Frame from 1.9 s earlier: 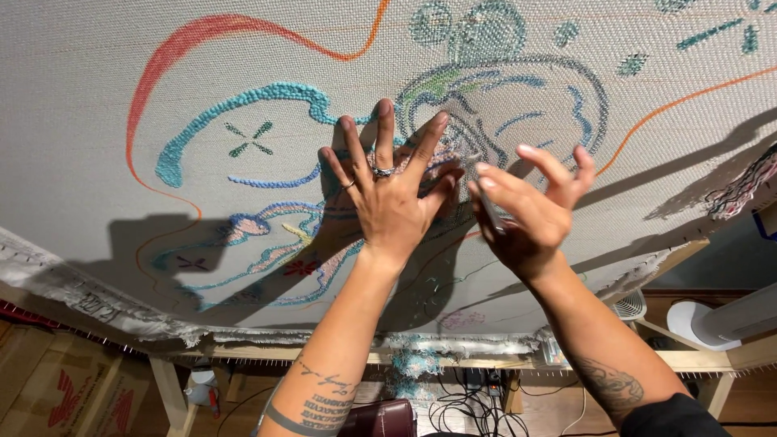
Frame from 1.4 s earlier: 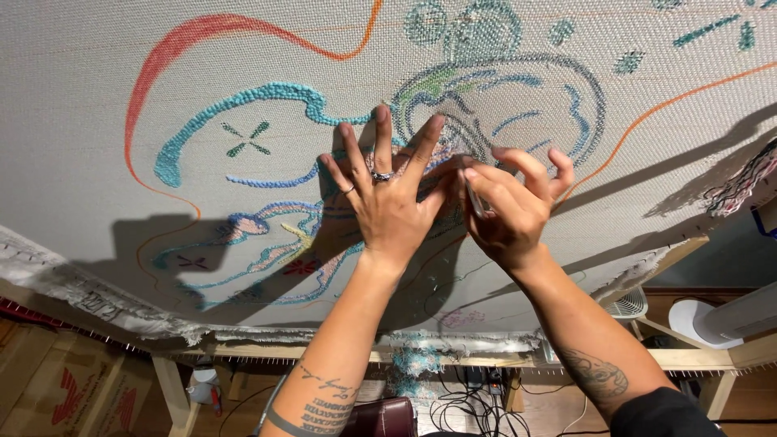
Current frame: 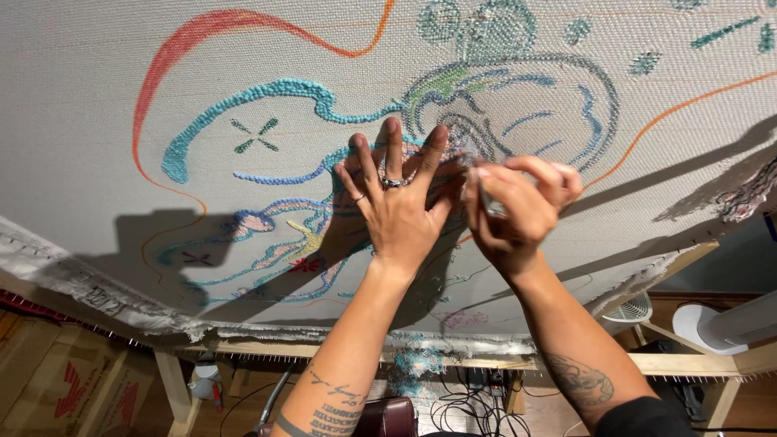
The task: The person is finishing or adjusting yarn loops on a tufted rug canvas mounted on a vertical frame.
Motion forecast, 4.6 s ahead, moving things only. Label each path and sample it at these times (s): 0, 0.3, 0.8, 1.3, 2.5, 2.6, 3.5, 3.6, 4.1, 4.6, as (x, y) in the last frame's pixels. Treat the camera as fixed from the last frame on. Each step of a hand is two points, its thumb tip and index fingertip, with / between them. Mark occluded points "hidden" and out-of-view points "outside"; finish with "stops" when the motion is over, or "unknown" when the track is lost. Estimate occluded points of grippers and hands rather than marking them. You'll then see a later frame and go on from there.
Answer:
metal tweezers: (486, 194) (479, 191) (511, 199) (475, 188) (539, 176) (545, 175) (488, 197) (506, 192) (473, 193) (482, 201)
left hand: (450, 192)/(445, 133) (450, 186)/(445, 134) (459, 188)/(446, 135) (455, 185)/(447, 134) (473, 158)/(468, 159) (476, 164)/(467, 160) (438, 208)/(436, 206) (440, 208)/(439, 195) (441, 205)/(442, 193) (445, 195)/(441, 176)
right hand: (474, 170)/(471, 173) (462, 174)/(468, 174) (496, 173)/(502, 182) (457, 173)/(460, 167) (512, 185)/(525, 173) (516, 175)/(526, 169) (467, 173)/(468, 174) (486, 173)/(488, 174) (456, 175)/(460, 176) (463, 179)/(471, 182)

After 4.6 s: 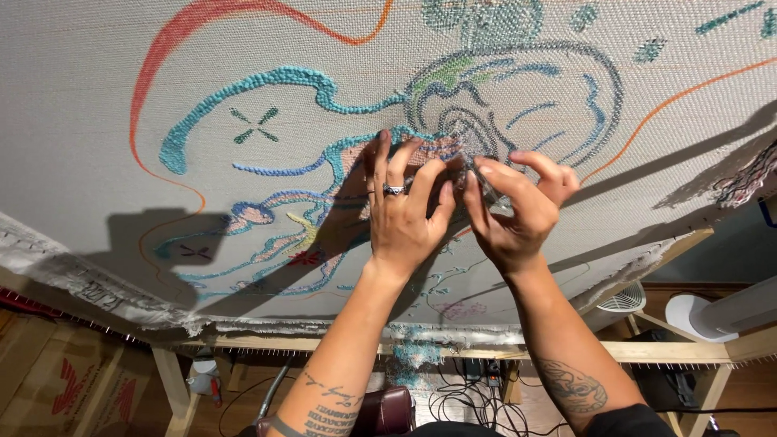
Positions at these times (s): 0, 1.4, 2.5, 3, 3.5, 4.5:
metal tweezers: (487, 189) (475, 182) (494, 186) (503, 184) (473, 182) (481, 181)
left hand: (449, 185)/(445, 166) (450, 173)/(457, 128) stops
right hand: (468, 168)/(477, 170) (452, 165)/(462, 165) (474, 166)/(481, 166) (482, 161)/(490, 162) (447, 169)/(459, 165) (460, 167)/(471, 165)

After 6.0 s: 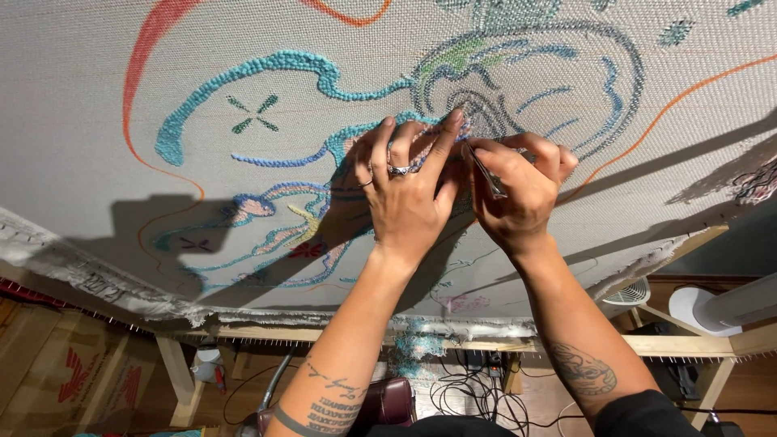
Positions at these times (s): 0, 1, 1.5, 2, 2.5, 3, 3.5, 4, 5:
metal tweezers: (487, 174) (490, 178) (498, 177) (569, 172) (546, 164) (496, 179) (515, 187) (493, 178) (499, 181)
left hand: (455, 168)/(466, 120) (454, 167)/(464, 124) (459, 166)/(466, 121) (478, 159)/(483, 140) (465, 167)/(463, 164) (463, 189)/(446, 202) (461, 171)/(471, 135) (461, 172)/(473, 133) (461, 172)/(474, 130)
right hand: (459, 156)/(470, 153) (468, 155)/(474, 159) (477, 163)/(491, 161) (538, 164)/(550, 161) (513, 159)/(531, 149) (471, 160)/(482, 156) (496, 164)/(500, 166) (472, 161)/(479, 156) (479, 166)/(487, 159)

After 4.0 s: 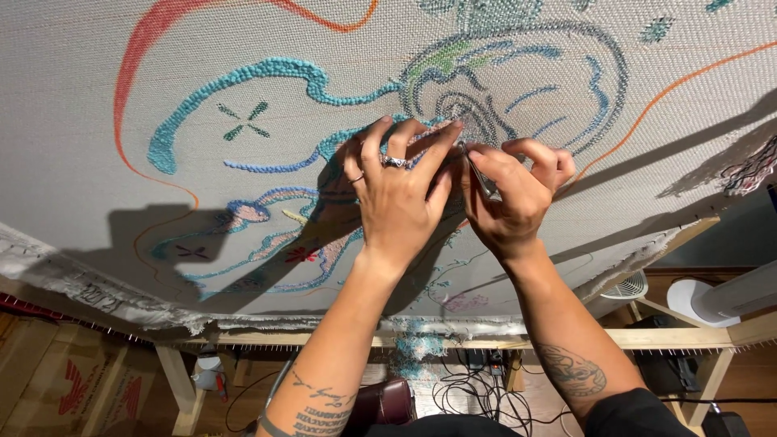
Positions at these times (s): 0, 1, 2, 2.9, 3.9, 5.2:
metal tweezers: (481, 175) (487, 178) (492, 181) (504, 182) (471, 176) (475, 177)
left hand: (451, 171)/(461, 131) (451, 171)/(462, 128) (448, 174)/(460, 131) (450, 178)/(459, 129) (446, 179)/(459, 129) (433, 153)/(445, 128)
right hand: (460, 159)/(466, 153) (467, 163)/(474, 157) (472, 161)/(478, 159) (482, 162)/(491, 157) (449, 159)/(456, 155) (452, 158)/(464, 157)

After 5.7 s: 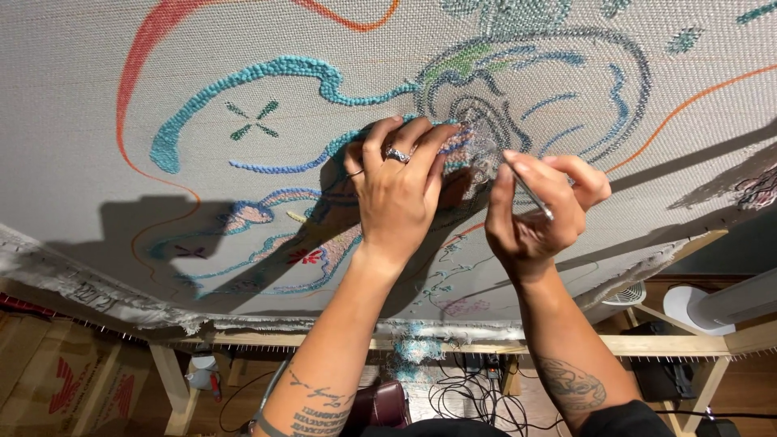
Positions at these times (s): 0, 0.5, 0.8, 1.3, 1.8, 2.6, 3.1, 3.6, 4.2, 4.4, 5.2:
metal tweezers: (528, 189) (478, 181) (523, 190) (480, 173) (481, 175) (506, 178) (480, 180) (499, 185) (487, 164) (535, 175) (525, 173)
left hand: (442, 155)/(455, 129) (442, 154)/(455, 128) (445, 153)/(456, 126) (441, 150)/(453, 124) (433, 151)/(445, 123) (458, 187)/(456, 152) (452, 192)/(437, 189) (452, 163)/(461, 129) (448, 150)/(464, 116) stops
right hand: (500, 164)/(511, 163) (460, 154)/(462, 162) (498, 164)/(510, 171) (460, 144)/(469, 156) (461, 157)/(475, 161) (477, 179)/(490, 173) (456, 159)/(466, 160) (477, 161)/(487, 165) (470, 145)/(477, 146) (513, 151)/(525, 150) (507, 151)/(516, 151)

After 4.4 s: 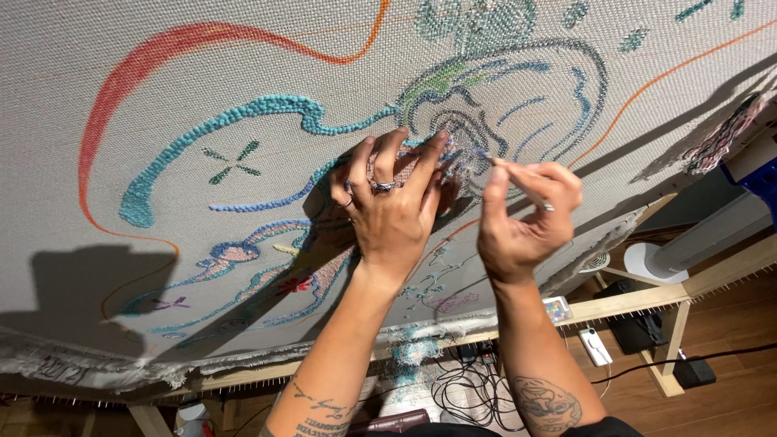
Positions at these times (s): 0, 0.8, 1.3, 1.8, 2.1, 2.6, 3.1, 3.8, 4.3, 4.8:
metal tweezers: (522, 183) (513, 183) (462, 184) (476, 188) (466, 182) (471, 188) (492, 190) (520, 195) (471, 185) (506, 196)
right hand: (499, 165)/(509, 163) (494, 165)/(501, 164) (441, 167)/(450, 168) (456, 173)/(466, 171) (452, 165)/(456, 168) (450, 173)/(462, 172) (469, 170)/(481, 170) (497, 172)/(506, 173) (453, 162)/(458, 163) (478, 174)/(490, 170)

